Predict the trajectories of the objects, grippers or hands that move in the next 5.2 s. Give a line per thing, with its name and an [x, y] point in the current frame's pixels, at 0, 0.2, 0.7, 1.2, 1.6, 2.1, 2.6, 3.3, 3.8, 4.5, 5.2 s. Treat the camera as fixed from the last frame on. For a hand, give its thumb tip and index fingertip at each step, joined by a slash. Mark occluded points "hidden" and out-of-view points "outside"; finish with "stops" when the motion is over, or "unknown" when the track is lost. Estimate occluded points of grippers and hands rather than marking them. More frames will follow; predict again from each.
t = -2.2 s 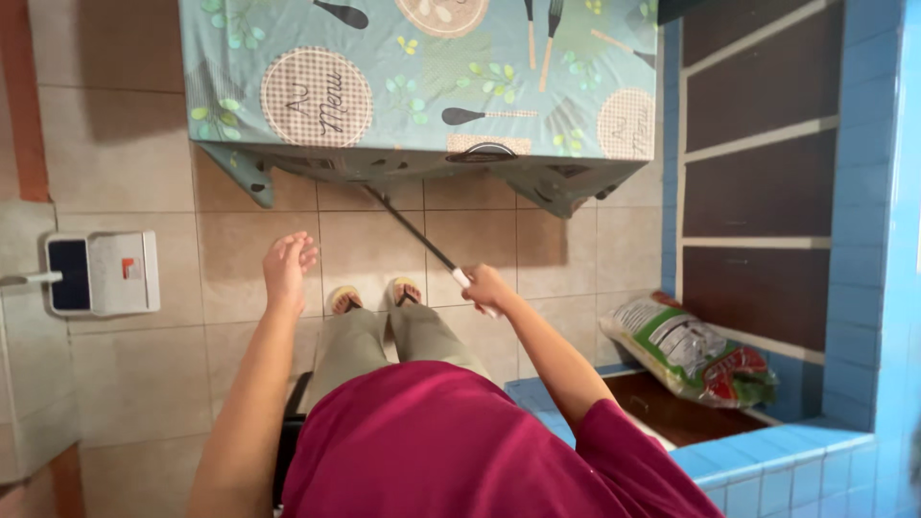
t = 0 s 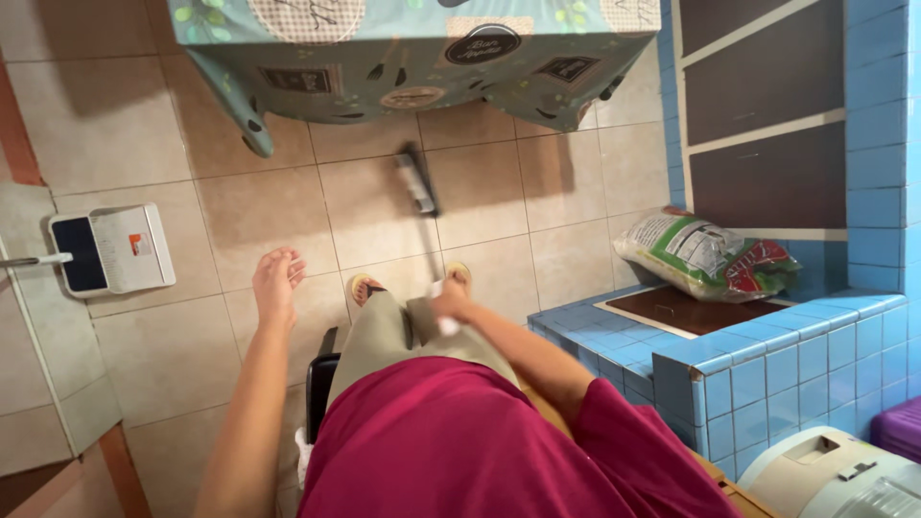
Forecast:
broom with metal pole and white grip: [427, 230] [367, 240] [558, 250] [635, 328] [554, 281] [394, 238] [332, 212] [221, 129] [197, 153] [6, 118] [105, 209]
left hand: [286, 255]/[291, 251] [308, 250]/[313, 246] [467, 228]/[468, 228] [593, 255]/[592, 252] [519, 230]/[520, 228] [325, 235]/[329, 231] [220, 289]/[225, 283] [125, 272]/[130, 265] [80, 258]/[83, 255] outside outside
right hand: [429, 298]/[439, 277] [403, 304]/[405, 301] [563, 325]/[560, 315] [598, 352]/[597, 356] [533, 333]/[531, 336] [403, 299]/[415, 306] [381, 259]/[382, 255] [304, 184]/[301, 177] [291, 168]/[278, 158] [108, 162]/[109, 158] [212, 256]/[207, 234]

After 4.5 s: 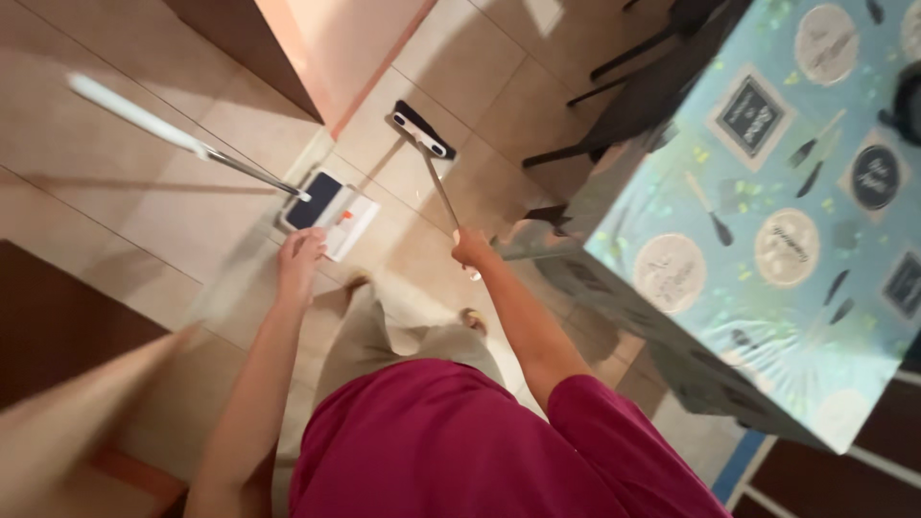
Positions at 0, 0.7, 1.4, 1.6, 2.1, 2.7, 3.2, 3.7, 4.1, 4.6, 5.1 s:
broom with metal pole and white grip: [437, 183] [424, 263] [434, 320] [429, 347] [433, 367] [339, 305] [376, 300] [280, 327] [377, 377] [279, 342] [304, 365]
white and navy long-handled dustpan: [304, 199] [304, 199] [304, 199] [304, 199] [304, 199] [249, 207] [226, 222] [245, 238] [244, 242] stops
left hand: [316, 236]/[318, 232] [311, 227]/[317, 226] [324, 294]/[329, 290] [319, 296]/[323, 292] [256, 244]/[261, 241] [228, 171]/[224, 139] [223, 202]/[210, 187] [260, 222]/[246, 207] [227, 229]/[225, 219] [246, 241]/[241, 230] [235, 244]/[236, 219]
right hand: [462, 249]/[460, 242] [462, 353]/[466, 332] [439, 399]/[445, 374] [439, 438]/[443, 407] [390, 409]/[397, 408] [288, 390]/[312, 367] [325, 367]/[341, 350] [250, 412]/[268, 384] [316, 440]/[333, 428] [220, 416]/[238, 400] [238, 426]/[261, 406]

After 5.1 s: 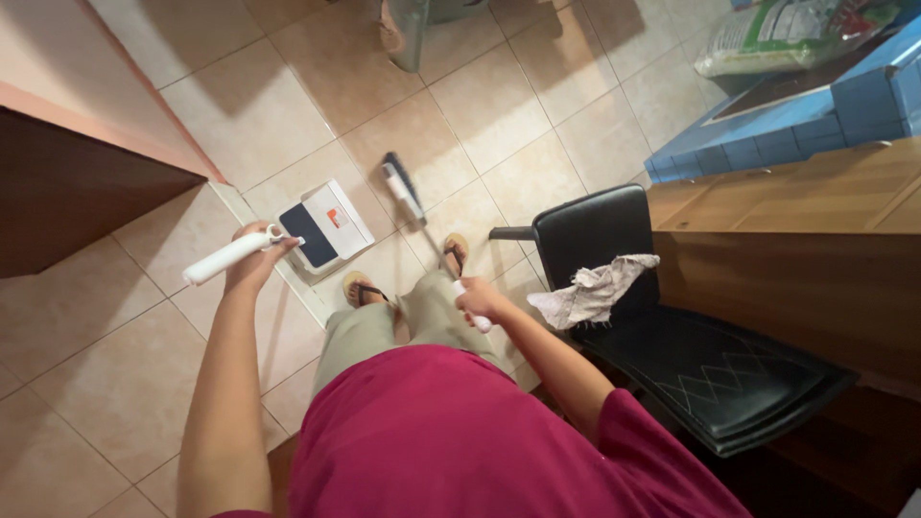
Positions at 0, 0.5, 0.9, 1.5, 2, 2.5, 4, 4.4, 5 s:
broom with metal pole and white grip: [432, 239] [403, 150] [441, 68] [357, 101] [404, 210] [439, 153] [345, 172] [416, 260] [411, 263]
white and navy long-handled dustpan: [299, 239] [293, 240] [326, 246] [353, 274] [350, 274] [371, 294] [407, 329] [411, 336] [449, 380]
left hand: [294, 240]/[269, 231] [252, 243]/[250, 239] [276, 272]/[269, 271] [328, 296]/[323, 300] [327, 279]/[324, 286] [359, 333]/[357, 341] [399, 386]/[404, 391] [393, 398]/[400, 400] [451, 439]/[462, 437]
right hand: [459, 304]/[452, 287] [476, 209]/[463, 185] [476, 113]/[475, 108] [442, 117]/[418, 108] [485, 192]/[459, 190] [515, 174]/[490, 165] [404, 166]/[393, 163] [470, 197]/[451, 209] [472, 253]/[462, 250]

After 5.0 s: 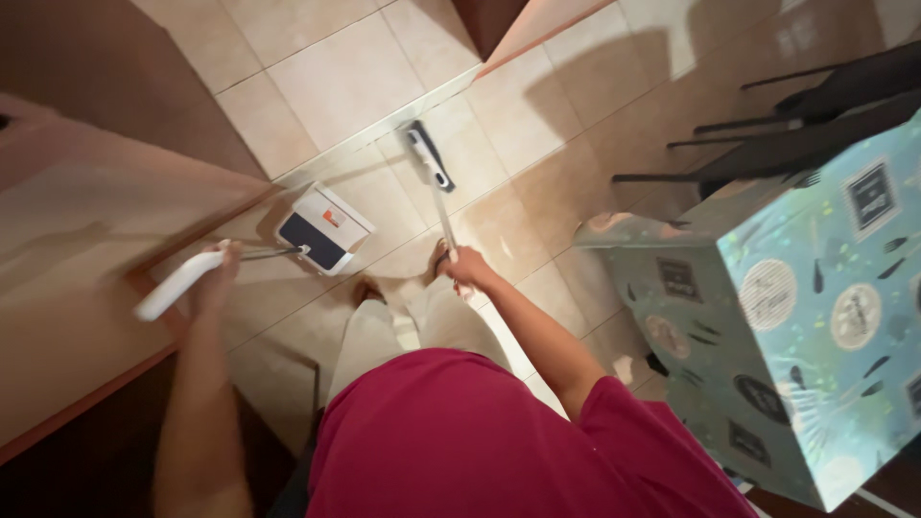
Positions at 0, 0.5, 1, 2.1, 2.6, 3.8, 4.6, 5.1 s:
broom with metal pole and white grip: [440, 209] [402, 247] [444, 281] [620, 205] [648, 159] [641, 61] outside [706, 43]
white and navy long-handled dustpan: [302, 249] [295, 244] [298, 231] [435, 143] [484, 98] [476, 92] stops
left hand: [239, 240]/[234, 257] [230, 240]/[226, 252] [261, 241]/[257, 240] [489, 98]/[486, 93] [555, 55]/[552, 52] [549, 42]/[534, 42] outside outside
right hand: [450, 269]/[450, 262] [451, 323]/[443, 300] [448, 351]/[447, 343] [612, 237]/[602, 231] [683, 163]/[655, 163] [657, 130]/[646, 123] [774, 27]/[765, 30] [742, 79]/[723, 80]

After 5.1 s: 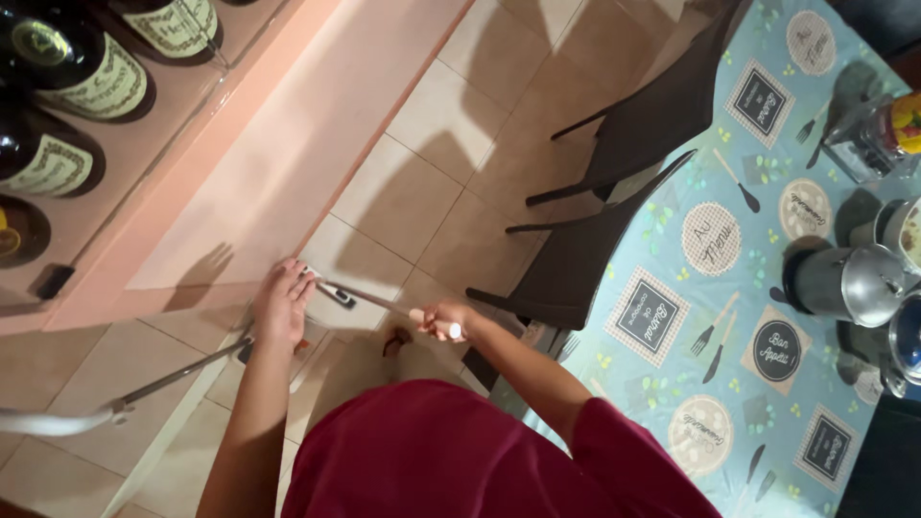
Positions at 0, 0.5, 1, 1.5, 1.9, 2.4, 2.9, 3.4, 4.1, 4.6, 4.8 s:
broom with metal pole and white grip: [374, 299] [433, 166] [452, 129] [459, 200] [485, 110] [523, 115] [558, 34] [527, 66] [525, 17] outside outside
left hand: [291, 271]/[291, 260] [282, 215]/[285, 211] [361, 147]/[367, 144] [404, 118]/[405, 112] [392, 94]/[394, 91] [406, 63]/[407, 61] [456, 33]/[451, 30] [472, 11]/[468, 9] outside outside outside
right hand: [427, 316]/[417, 314] [462, 192]/[458, 193] [449, 203]/[444, 197] [429, 202]/[433, 205] [456, 149]/[458, 152] [497, 126]/[497, 126] [556, 84]/[547, 91] [563, 106]/[548, 98] [561, 60]/[547, 58] outside outside

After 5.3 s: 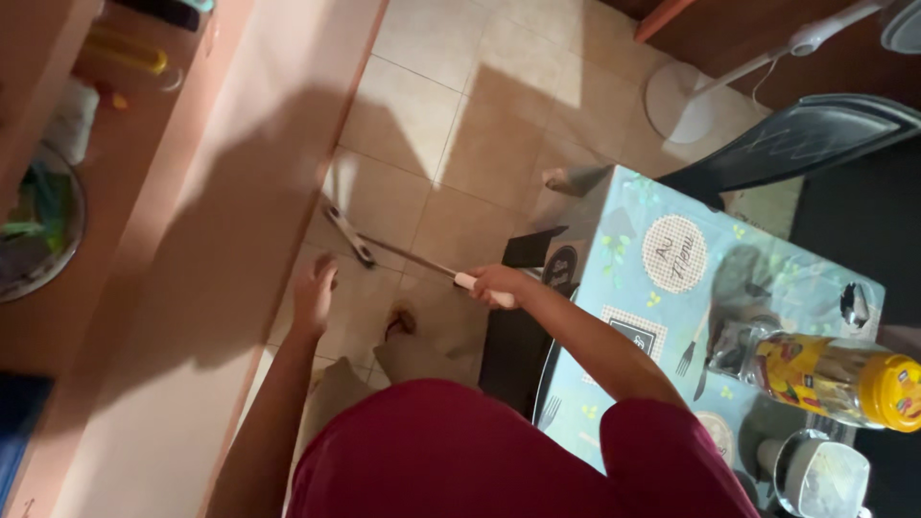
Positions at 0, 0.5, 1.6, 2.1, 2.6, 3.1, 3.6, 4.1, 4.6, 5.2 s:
broom with metal pole and white grip: [407, 256] [463, 182] [397, 132] [468, 79] [475, 22] [487, 7] [447, 45] [488, 44] [476, 7] outside
left hand: [330, 265]/[329, 256] [332, 244]/[332, 233] [301, 161]/[304, 157] [330, 114]/[332, 112] [463, 65]/[465, 78] [498, 53]/[501, 72] [478, 78]/[471, 87] [385, 80]/[384, 88] [386, 10]/[384, 18] outside
right hand: [473, 291]/[465, 279] [480, 239]/[475, 226] [438, 200]/[434, 184] [497, 133]/[494, 119] [528, 104]/[519, 88] [529, 76]/[517, 99] [505, 94]/[498, 101] [536, 77]/[526, 85] [520, 57]/[504, 51] [530, 28]/[529, 22]

